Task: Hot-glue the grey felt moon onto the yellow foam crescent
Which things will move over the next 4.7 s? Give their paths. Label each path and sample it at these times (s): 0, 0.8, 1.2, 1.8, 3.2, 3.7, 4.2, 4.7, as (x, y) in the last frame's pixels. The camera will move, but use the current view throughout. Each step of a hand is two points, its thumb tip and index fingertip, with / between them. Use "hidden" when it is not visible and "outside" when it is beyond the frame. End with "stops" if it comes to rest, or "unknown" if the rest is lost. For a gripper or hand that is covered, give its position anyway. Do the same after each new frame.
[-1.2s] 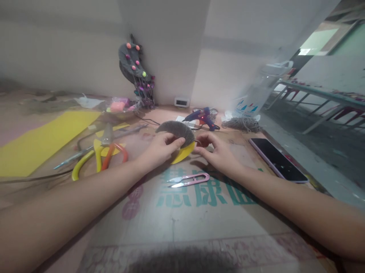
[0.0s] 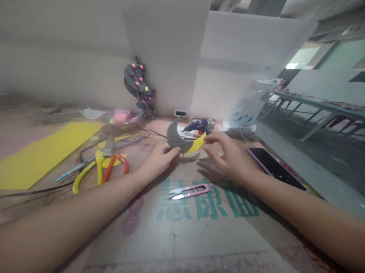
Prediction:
dark blue hot glue gun: (199, 125) (215, 123) (222, 122) (199, 123) hidden (214, 156) stops
left hand: (180, 148)/(175, 159) (183, 147)/(181, 156) (181, 145)/(178, 155) (182, 148)/(178, 158) (177, 142)/(175, 152) stops

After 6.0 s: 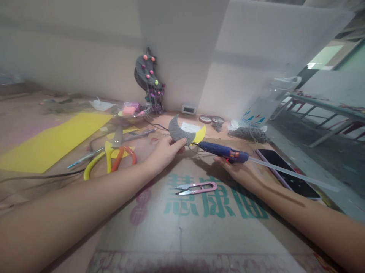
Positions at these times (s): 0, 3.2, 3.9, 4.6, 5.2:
dark blue hot glue gun: (225, 152) (232, 147) (251, 123) (224, 123) (207, 122)
right hand: (213, 155)/(215, 153) (219, 149)/(223, 152) (234, 128)/(226, 134) unknown

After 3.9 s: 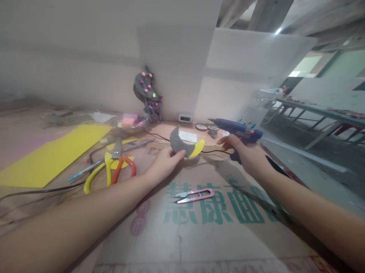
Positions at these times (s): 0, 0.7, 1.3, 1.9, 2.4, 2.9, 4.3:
grey and yellow crescent moon: (185, 147) (183, 145) (184, 146) (189, 155) stops
dark blue hot glue gun: (240, 132) (217, 131) (202, 131) stops
left hand: (186, 150)/(184, 157) (185, 148)/(181, 158) (184, 147)/(182, 159) (187, 157)/(190, 151) (194, 166)/(190, 156) (193, 162)/(188, 158) (182, 145)/(186, 148)

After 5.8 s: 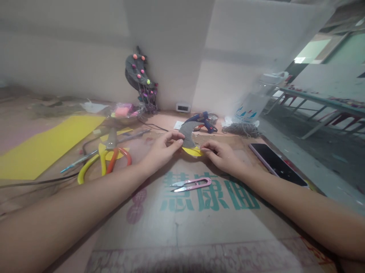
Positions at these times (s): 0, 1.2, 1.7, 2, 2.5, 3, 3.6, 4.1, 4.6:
left hand: (183, 142)/(184, 139) (181, 147)/(182, 143) (180, 142)/(181, 139) (181, 141)/(181, 139) (187, 145)/(186, 139) (188, 150)/(186, 141) (186, 148)/(186, 142) (183, 140)/(181, 131) (182, 140)/(178, 135)
right hand: (203, 150)/(201, 152) (203, 148)/(202, 150) (209, 141)/(208, 140) (203, 146)/(203, 148) (206, 143)/(207, 150) (206, 143)/(209, 150) (206, 143)/(208, 150) (206, 144)/(207, 150) (201, 151)/(201, 156)

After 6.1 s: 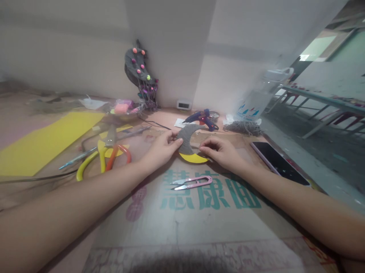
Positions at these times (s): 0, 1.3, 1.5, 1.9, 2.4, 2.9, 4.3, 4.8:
grey and yellow crescent moon: (186, 145) (188, 139) (185, 138) (181, 135) (182, 135) (182, 136) (192, 139) (191, 139)
left hand: (185, 140)/(186, 137) (181, 135)/(175, 131) (179, 133)/(174, 133) (176, 131)/(171, 130) (176, 131)/(171, 131) (177, 132)/(172, 131) (188, 147)/(186, 137) (188, 148)/(186, 140)
right hand: (200, 148)/(201, 150) (198, 150)/(201, 158) (196, 153)/(198, 158) (209, 140)/(204, 144) (203, 147)/(201, 152) (204, 147)/(207, 148) (202, 142)/(206, 154) (201, 144)/(204, 154)

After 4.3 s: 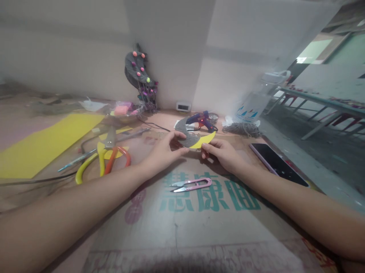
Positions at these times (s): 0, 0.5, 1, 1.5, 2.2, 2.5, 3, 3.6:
left hand: (187, 148)/(185, 139) (187, 149)/(185, 141) (188, 150)/(186, 141) (188, 146)/(180, 125) (186, 140)/(187, 139) (189, 145)/(189, 142) stops

